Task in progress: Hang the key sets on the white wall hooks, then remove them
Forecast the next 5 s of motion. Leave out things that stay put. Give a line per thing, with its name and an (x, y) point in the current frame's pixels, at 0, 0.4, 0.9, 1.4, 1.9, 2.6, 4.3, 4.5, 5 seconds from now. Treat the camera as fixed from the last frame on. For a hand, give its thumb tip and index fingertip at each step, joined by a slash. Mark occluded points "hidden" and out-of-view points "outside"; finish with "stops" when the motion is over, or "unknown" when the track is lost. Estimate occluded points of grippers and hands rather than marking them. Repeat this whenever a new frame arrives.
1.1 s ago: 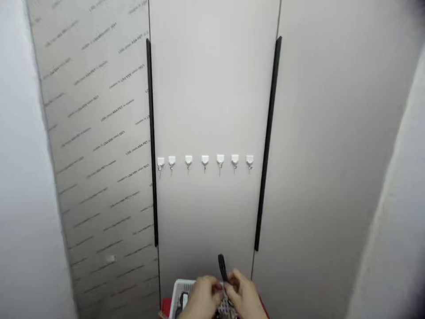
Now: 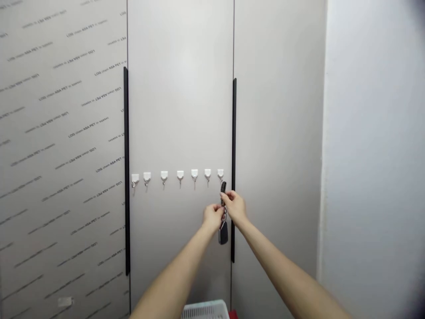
black car key fob with strap: (224, 218) (228, 211) (226, 209) (222, 206) (216, 209) stops
left hand: (222, 209)/(225, 212) (226, 202)/(228, 205) (226, 203)/(228, 206) (218, 207)/(220, 205) (192, 306)/(197, 304) outside (189, 298)/(193, 298) (189, 305)/(197, 298) unknown
right hand: (222, 194)/(223, 198) (223, 188)/(225, 193) (223, 189)/(223, 194) (222, 192)/(222, 196) (211, 306)/(207, 308) outside (198, 313)/outside (200, 317)/outside outside

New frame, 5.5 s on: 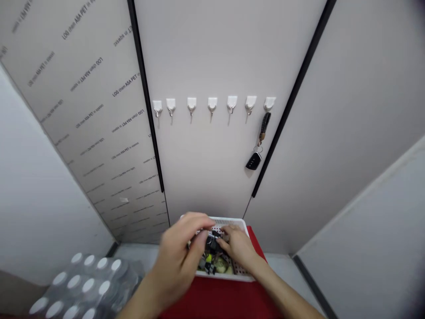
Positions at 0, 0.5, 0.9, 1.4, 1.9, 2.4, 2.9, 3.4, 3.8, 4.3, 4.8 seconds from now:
black keys with silver clasp and large ring: hidden (216, 243) (226, 237) (246, 159) (249, 132) (245, 137) stops
left hand: (210, 260)/(211, 251) (212, 247)/(215, 236) (222, 232)/(225, 221) (246, 158)/(248, 156) (252, 128)/(254, 132) (242, 140)/(244, 139) (226, 178)/(228, 174) (201, 237)/(204, 236) (202, 240)/(206, 243) (200, 252)/(204, 249) (212, 215)/(212, 219)
right hand: (219, 242)/(219, 239) (223, 245)/(222, 246) (226, 228)/(229, 229) (248, 148)/(248, 149) (252, 120)/(249, 120) (248, 126)/(245, 125) (241, 164)/(238, 160) (216, 240)/(210, 237) (218, 243)/(211, 243) (219, 241)/(212, 240) (214, 220)/(212, 221)

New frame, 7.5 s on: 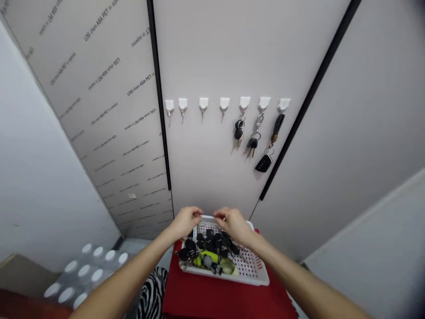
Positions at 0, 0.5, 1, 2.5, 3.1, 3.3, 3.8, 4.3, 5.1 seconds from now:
silver and black keys with clasp: hidden hidden (198, 247) (218, 203) (224, 139) (224, 138) (218, 142) stops
left hand: (200, 218)/(204, 216) (189, 244)/(195, 247) (194, 249)/(203, 243) (221, 190)/(222, 198) (223, 139)/(224, 137) (223, 138)/(224, 135) (208, 168)/(210, 164) (195, 241)/(201, 238) (188, 242)/(194, 247)
right hand: (216, 217)/(211, 217) (206, 245)/(203, 244) (214, 241)/(212, 242) (218, 186)/(217, 186) (223, 120)/(225, 121) (222, 118)/(223, 121) (223, 150)/(223, 149) (209, 242)/(207, 242) (224, 239)/(222, 237)

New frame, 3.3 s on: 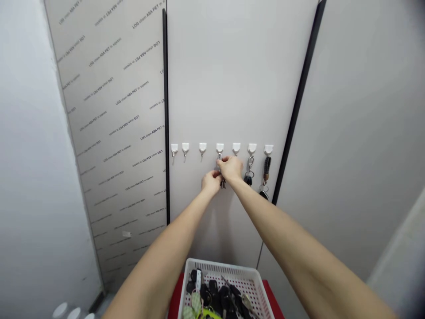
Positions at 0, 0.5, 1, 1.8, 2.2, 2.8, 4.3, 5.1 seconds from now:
wide black-headed keys on ring: hidden hidden hidden (223, 295) (227, 272) (214, 249) (198, 165) (201, 166)
left hand: (221, 177)/(221, 174) (208, 206)/(209, 202) (195, 297)/(201, 292) (187, 297)/(194, 306) (205, 278)/(211, 275) (211, 256)/(212, 249) (196, 168)/(196, 162) (214, 287)/(220, 286)
right hand: (219, 161)/(220, 162) (221, 189)/(221, 188) (211, 298)/(209, 298) (227, 295)/(226, 292) (233, 276)/(227, 274) (220, 251)/(217, 249) (204, 158)/(201, 157) (237, 305)/(233, 300)

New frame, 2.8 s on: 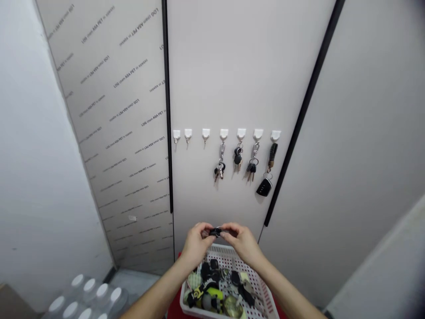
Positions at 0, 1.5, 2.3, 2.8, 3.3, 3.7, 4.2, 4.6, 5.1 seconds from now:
wide black-headed keys on ring: (216, 232) (201, 152) (204, 153) stops
small bunch of black keys: hidden hidden (241, 289) (239, 281) (231, 264) (216, 256) (205, 243) (203, 231) (194, 201)
left hand: (213, 238)/(214, 232) (199, 155)/(199, 149) (215, 265)/(221, 264) (215, 272)/(221, 271) (214, 261)/(220, 246) (213, 256)/(216, 252) (206, 235)/(205, 236) (203, 224)/(201, 224) (194, 197)/(196, 190)
right hand: (222, 234)/(219, 231) (207, 144)/(204, 143) (236, 280)/(233, 277) (246, 289)/(240, 286) (234, 264)/(231, 260) (221, 250)/(215, 249) (209, 249)/(210, 247) (207, 233)/(206, 236) (195, 192)/(195, 198)

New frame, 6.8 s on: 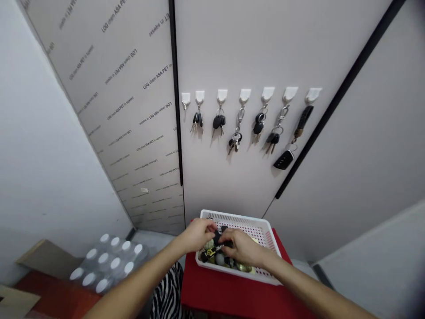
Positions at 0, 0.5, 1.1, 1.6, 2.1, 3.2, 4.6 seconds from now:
keys with neon green tag and charm: (215, 253) (225, 249) (233, 242) (222, 218) (224, 214) (181, 142) (183, 123)
left hand: (212, 235)/(219, 234) (219, 233)/(225, 237) (231, 236)/(237, 232) (228, 205)/(228, 207) (230, 195)/(231, 196) (180, 135)/(182, 135) (179, 110)/(180, 111)
right hand: (226, 247)/(218, 245) (242, 236)/(238, 235) (242, 204)/(244, 204) (246, 210)/(241, 204) (232, 198)/(232, 203) (185, 120)/(184, 127) (190, 106)/(185, 106)

